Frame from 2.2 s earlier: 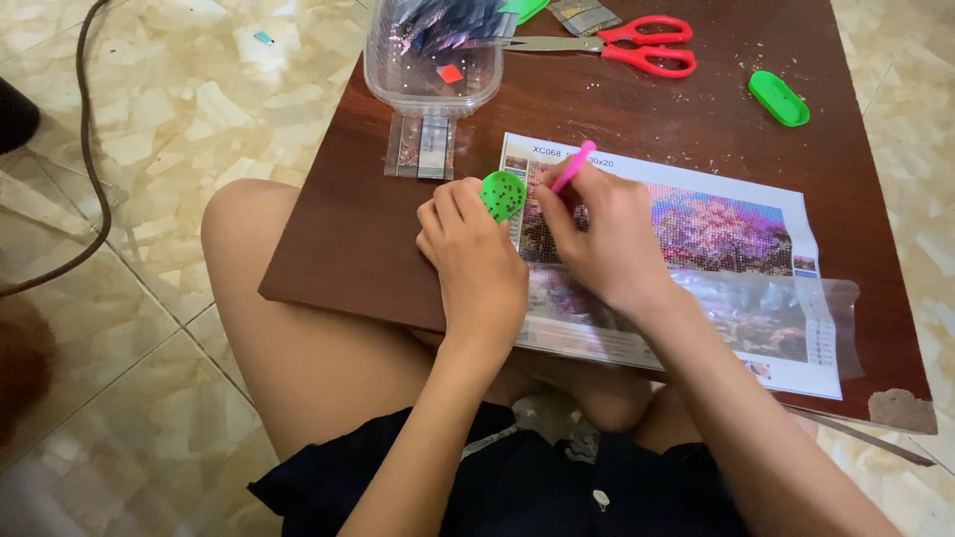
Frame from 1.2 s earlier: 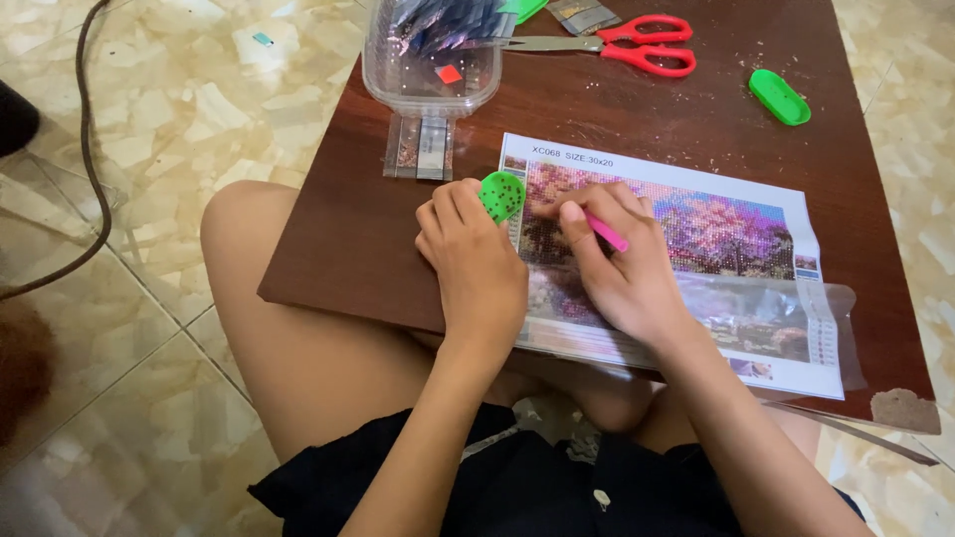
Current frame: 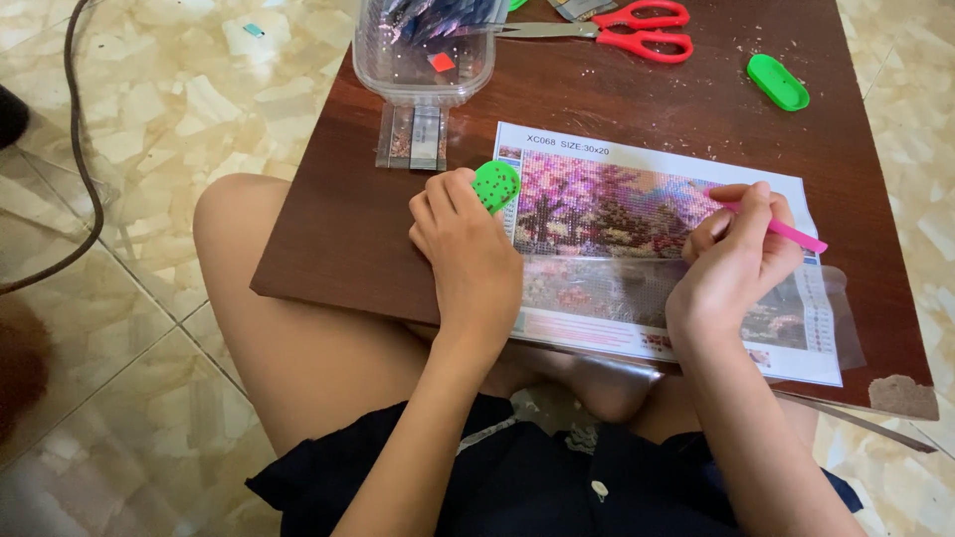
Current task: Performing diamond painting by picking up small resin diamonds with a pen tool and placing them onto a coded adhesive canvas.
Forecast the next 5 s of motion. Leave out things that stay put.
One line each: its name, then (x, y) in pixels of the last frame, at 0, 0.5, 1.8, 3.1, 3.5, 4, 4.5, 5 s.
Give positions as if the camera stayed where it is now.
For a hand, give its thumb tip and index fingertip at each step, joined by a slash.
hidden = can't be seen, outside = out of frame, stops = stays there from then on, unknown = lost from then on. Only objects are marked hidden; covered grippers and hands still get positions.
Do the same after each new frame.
pink diamond painting pen: (771, 225) (772, 225) (673, 256) (784, 250) (739, 291) (681, 351) (820, 191) outside
green tray holding dark resin diamonds: (492, 188) (493, 187) (491, 187) (492, 188) (506, 184) (510, 188) (545, 194) (534, 194)
left hand: (494, 223)/(478, 182) (494, 221)/(478, 181) (494, 220)/(476, 188) (491, 221)/(481, 183) (502, 220)/(492, 185) (507, 221)/(490, 179) (549, 217)/(527, 179) (531, 225)/(522, 183)
right hand: (760, 187)/(718, 206) (762, 188)/(719, 207) (663, 211)/(630, 221) (772, 202)/(732, 215) (691, 274)/(701, 272) (650, 343)/(634, 313) (809, 161)/(760, 139) outside/(636, 25)

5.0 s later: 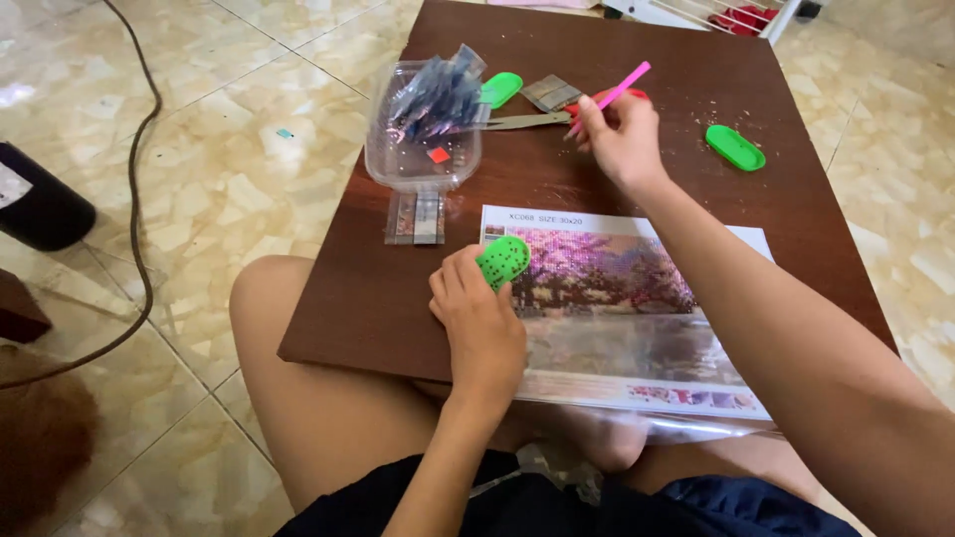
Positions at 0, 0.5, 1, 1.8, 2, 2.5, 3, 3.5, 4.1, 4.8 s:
pink diamond painting pen: (609, 98) (587, 113) (594, 112) (660, 279) (656, 280) (649, 283) (701, 251) (622, 123) (591, 119) (589, 120)
right hand: (583, 97)/(578, 120) (565, 115)/(570, 132) (570, 113)/(572, 137) (615, 275)/(612, 286) (617, 279)/(612, 287) (613, 279)/(612, 291) (670, 237)/(650, 257) (599, 118)/(597, 144) (569, 117)/(569, 138) (566, 118)/(568, 138)

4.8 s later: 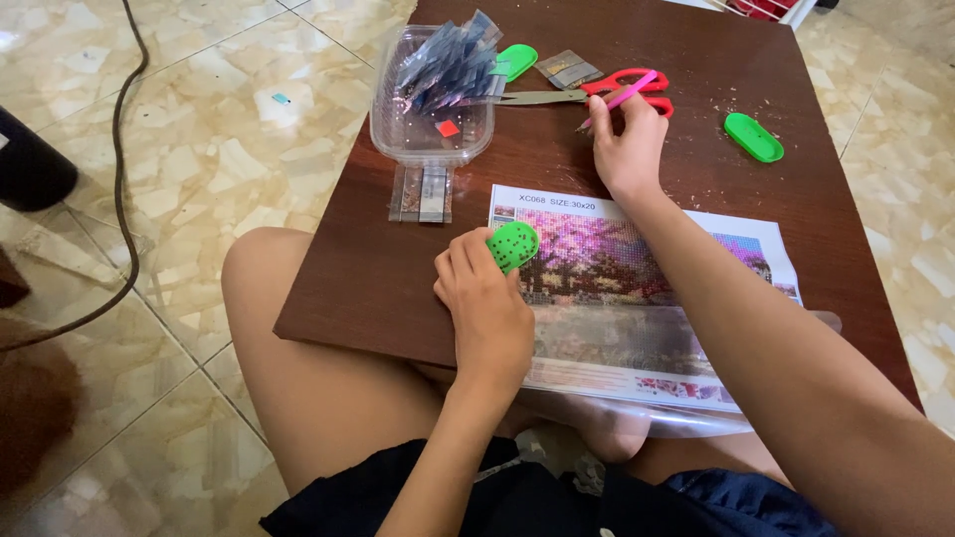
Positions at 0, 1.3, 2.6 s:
pink diamond painting pen: (618, 100) (689, 281) (715, 276)
right hand: (593, 96)/(593, 118) (650, 274)/(641, 285) (680, 257)/(655, 276)

